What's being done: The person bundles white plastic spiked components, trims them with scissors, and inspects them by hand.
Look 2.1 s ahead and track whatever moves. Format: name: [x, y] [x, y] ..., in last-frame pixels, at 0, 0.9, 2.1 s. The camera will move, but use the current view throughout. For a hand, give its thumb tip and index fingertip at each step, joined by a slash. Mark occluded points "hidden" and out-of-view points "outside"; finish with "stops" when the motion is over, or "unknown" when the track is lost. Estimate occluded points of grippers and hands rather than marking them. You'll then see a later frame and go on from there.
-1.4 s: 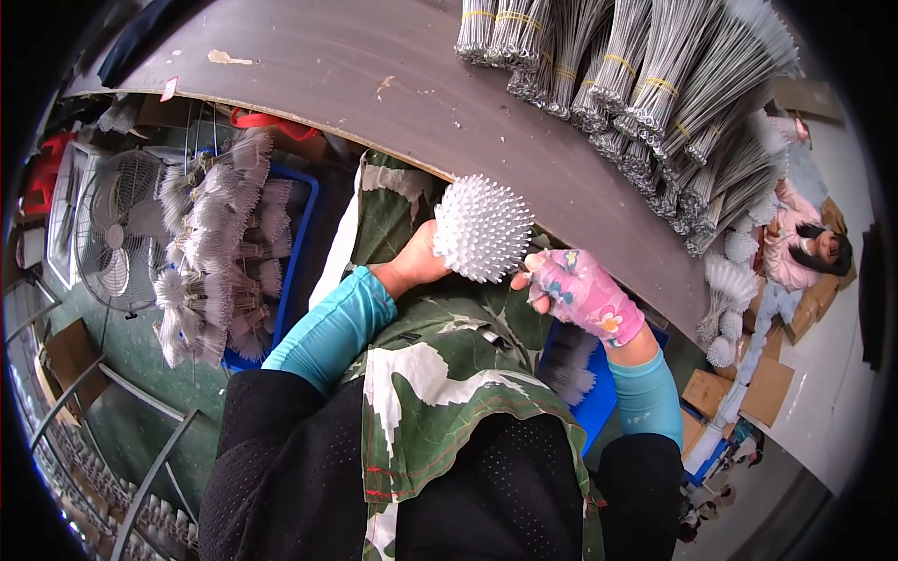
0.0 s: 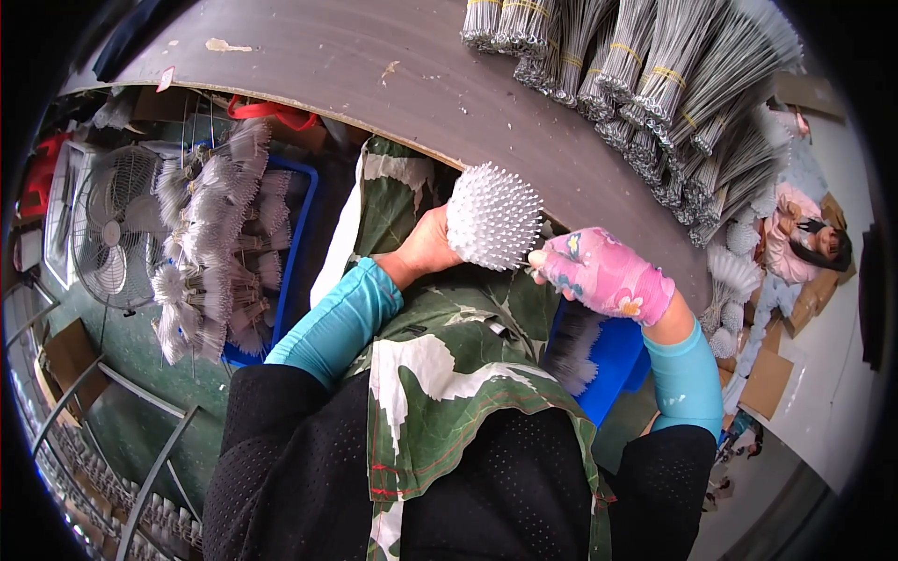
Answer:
small metal scissors: [540, 252] [530, 271] [528, 284]
left hand: [486, 246]/[490, 217] [489, 243]/[482, 194] [480, 237]/[462, 208]
right hand: [532, 259]/[547, 282] [521, 265]/[537, 292] [534, 274]/[533, 309]

